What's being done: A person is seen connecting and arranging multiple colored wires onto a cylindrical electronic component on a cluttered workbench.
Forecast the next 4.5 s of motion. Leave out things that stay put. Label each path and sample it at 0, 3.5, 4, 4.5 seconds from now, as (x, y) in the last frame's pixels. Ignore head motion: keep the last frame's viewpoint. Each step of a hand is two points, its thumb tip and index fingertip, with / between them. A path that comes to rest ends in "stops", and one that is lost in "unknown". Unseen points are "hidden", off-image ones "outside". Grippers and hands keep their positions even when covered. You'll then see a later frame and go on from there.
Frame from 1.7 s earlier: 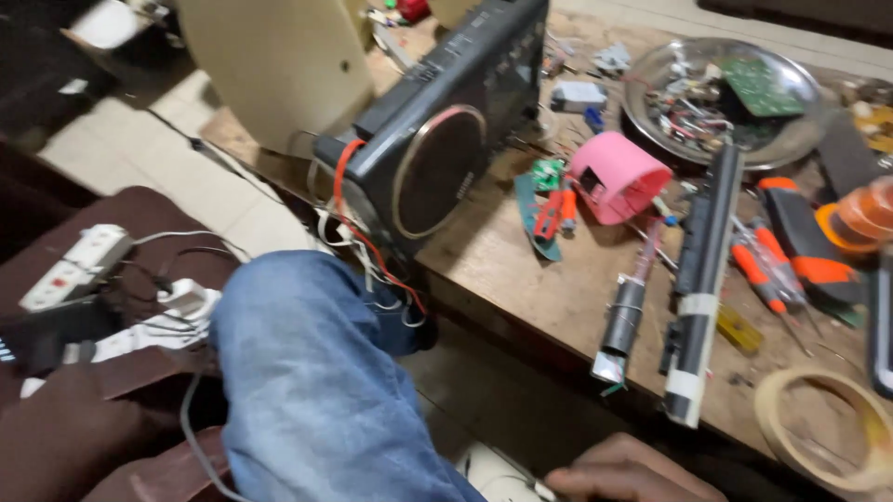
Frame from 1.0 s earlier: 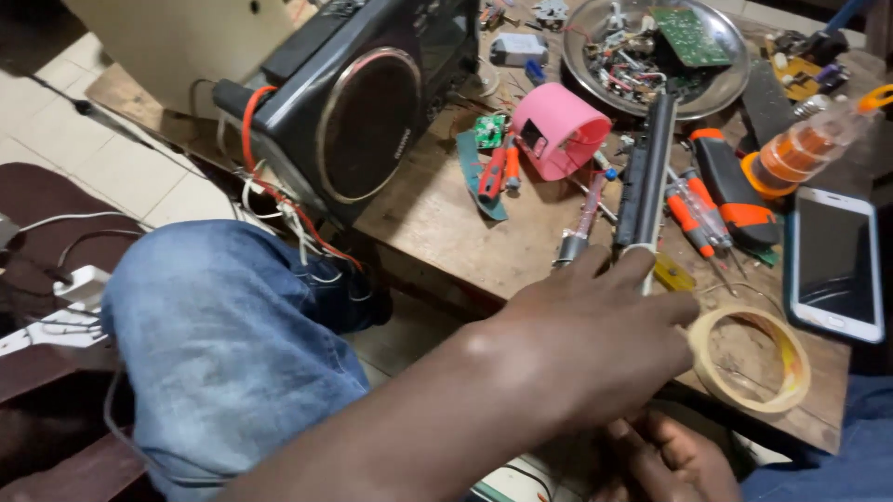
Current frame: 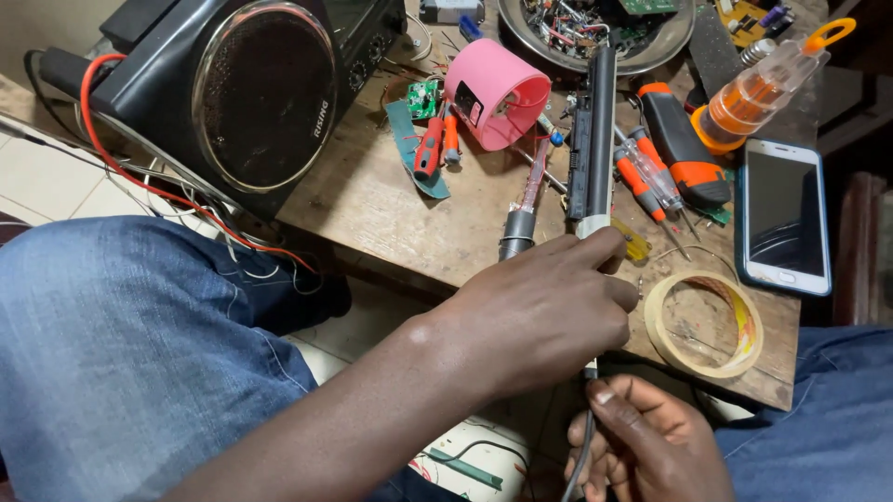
long black laptop battery with tape: (594, 202) (618, 213) stops
dark power cable with blue and brown wire ends: (585, 446) outside outside (324, 348)
left hand: (596, 352)/(583, 343) (53, 501)/outside outside unknown

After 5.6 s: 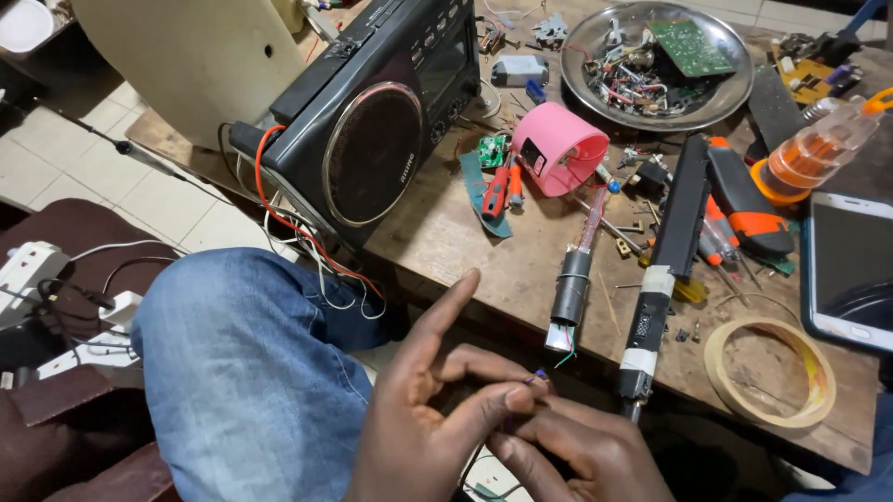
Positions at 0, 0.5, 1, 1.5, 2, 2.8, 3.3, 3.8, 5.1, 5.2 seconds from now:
black cylindrical component with pink tube and metal strip: (573, 279) (573, 279) (573, 279) (552, 275) (531, 267) (544, 267) (548, 270) (547, 276) stops
dark power cable with blue and brown wire ends: (534, 388) (544, 388) (511, 401) (525, 402) (545, 407) (522, 323) (527, 329) (520, 442) (519, 362) (519, 359)
left hand: (523, 390)/(476, 274) (527, 409)/(494, 326) (445, 387)/(469, 368) (454, 315)/(482, 295) (473, 312)/(483, 308) (521, 321)/(517, 300) (513, 323)/(527, 306) (516, 323)/(526, 304) (523, 345)/(517, 304) (517, 350)/(520, 305)
right hand: (498, 437)/(501, 438) (543, 418)/(532, 402) (534, 425)/(525, 385) (554, 425)/(551, 405) (572, 382)/(561, 388) (529, 321)/(524, 308) (539, 320)/(528, 316) (555, 322)/(554, 307) (530, 340)/(527, 332) (539, 334)/(536, 320)

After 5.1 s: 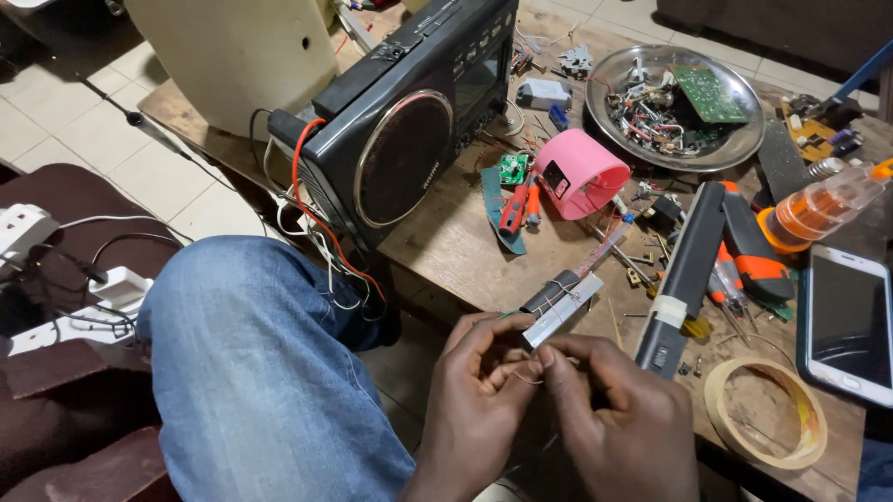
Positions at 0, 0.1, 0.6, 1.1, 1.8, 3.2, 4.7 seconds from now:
dark power cable with blue and brown wire ends: (530, 379) (529, 376) (536, 365) (531, 376) (530, 421) (540, 407) (535, 408)
left hand: (537, 362)/(534, 321) (529, 367)/(536, 322) (524, 338)/(540, 328) (526, 339)/(538, 328) (520, 338)/(537, 328) (528, 346)/(538, 347) (526, 342)/(543, 335)

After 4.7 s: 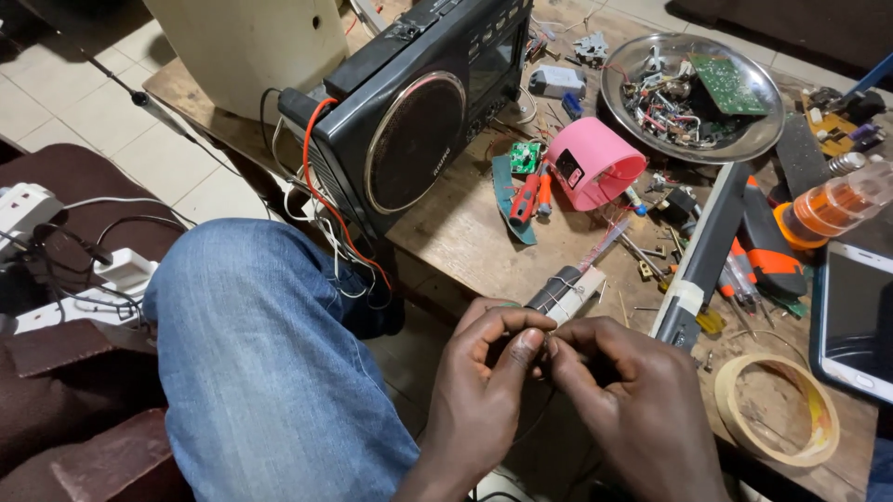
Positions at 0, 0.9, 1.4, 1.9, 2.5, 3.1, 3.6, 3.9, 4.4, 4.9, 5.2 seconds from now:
black cylindrical component with pink tube and metal strip: (561, 291) (573, 289) (566, 286) (566, 286) (571, 288) (573, 290) (574, 293) (574, 295) (573, 294) (549, 272) (530, 266)
dark power cable with blue and brown wire ends: (544, 397) (557, 367) (550, 360) (551, 357) (560, 355) (556, 366) (559, 352) (560, 353) (558, 340) (508, 415) (494, 468)
left hand: (536, 331)/(554, 324) (552, 332)/(562, 318) (533, 326)/(556, 318) (534, 324)/(553, 314) (543, 327)/(561, 317) (547, 327)/(556, 316) (536, 328)/(556, 317) (530, 332)/(557, 325) (546, 325)/(555, 314) (518, 310)/(523, 297) (493, 301)/(494, 289)
right hand: (556, 352)/(553, 343) (579, 337)/(567, 346) (576, 342)/(560, 327) (566, 343)/(566, 326) (574, 333)/(574, 337) (578, 346)/(571, 322) (571, 340)/(565, 328) (577, 339)/(575, 359) (573, 337)/(567, 320) (573, 361)/(563, 391) (505, 412)/(513, 410)

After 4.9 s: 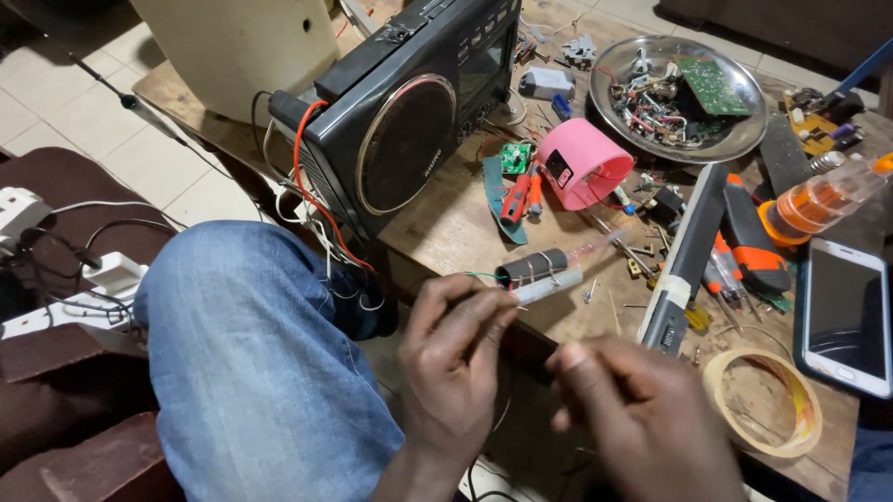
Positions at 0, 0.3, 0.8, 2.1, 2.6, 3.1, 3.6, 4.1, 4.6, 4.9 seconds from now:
black cylindrical component with pink tube and metal strip: (539, 271) (519, 265) (508, 260) (529, 270) (534, 283) (537, 284) (535, 277) (571, 289) (563, 285) (560, 281)
dark power cable with blue and brown wire ends: (500, 411) (485, 463) (483, 473) (511, 363) (520, 371) (517, 371) (525, 360) (569, 365) (542, 378) (550, 372)
left hand: (508, 307)/(513, 295) (484, 299)/(485, 288) (457, 303)/(460, 289) (485, 339)/(506, 316) (513, 363)/(517, 336) (515, 356)/(520, 329) (509, 360)/(523, 333) (549, 368)/(547, 352) (511, 338)/(503, 326) (509, 322)/(521, 327)
right hand: (563, 358)/(555, 388) (498, 410)/(506, 408) (455, 352)/(469, 304) (539, 347)/(535, 341) (556, 392)/(549, 383) (548, 383)/(546, 378) (548, 376)/(546, 368) (596, 358)/(590, 350) (593, 355)/(589, 349) (590, 361)/(585, 356)

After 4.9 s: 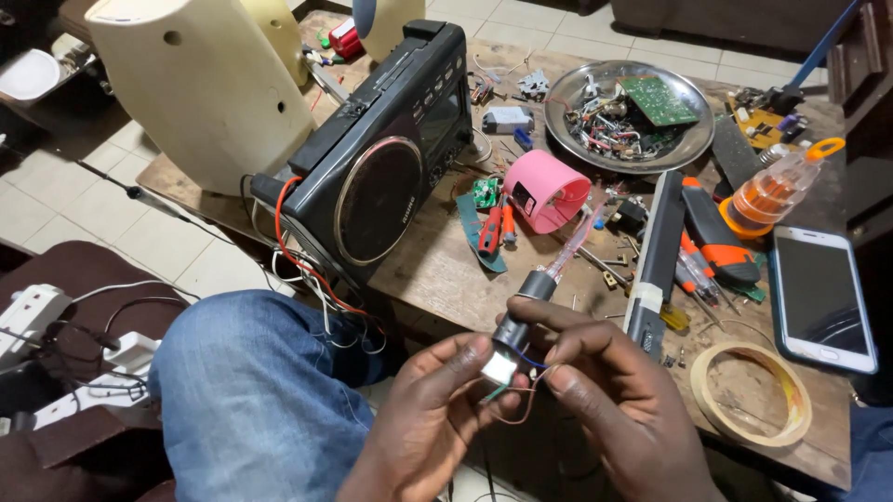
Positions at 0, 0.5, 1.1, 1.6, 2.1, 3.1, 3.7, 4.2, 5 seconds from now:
black cylindrical component with pink tube and metal strip: (527, 304) (546, 224) (503, 221) (514, 231) (521, 236) (517, 237) (520, 238) (537, 252) (517, 239)
dark power cable with blue and brown wire ends: (530, 390) (589, 333) (578, 354) (593, 348) (582, 360) (580, 363) (581, 365) (620, 377) (583, 367)
left hand: (490, 348)/(504, 351) (531, 286)/(544, 261) (519, 266)/(523, 249) (523, 286)/(524, 262) (530, 283)/(532, 258) (525, 285)/(527, 261) (527, 286)/(530, 261) (547, 301)/(543, 273) (534, 289)/(530, 266)
right hand: (558, 375)/(555, 372) (651, 331)/(640, 328) (605, 345)/(599, 351) (604, 351)/(594, 375) (591, 359)/(588, 376) (587, 361)/(581, 382) (588, 364)/(582, 381) (666, 341)/(672, 341) (591, 388)/(595, 379)

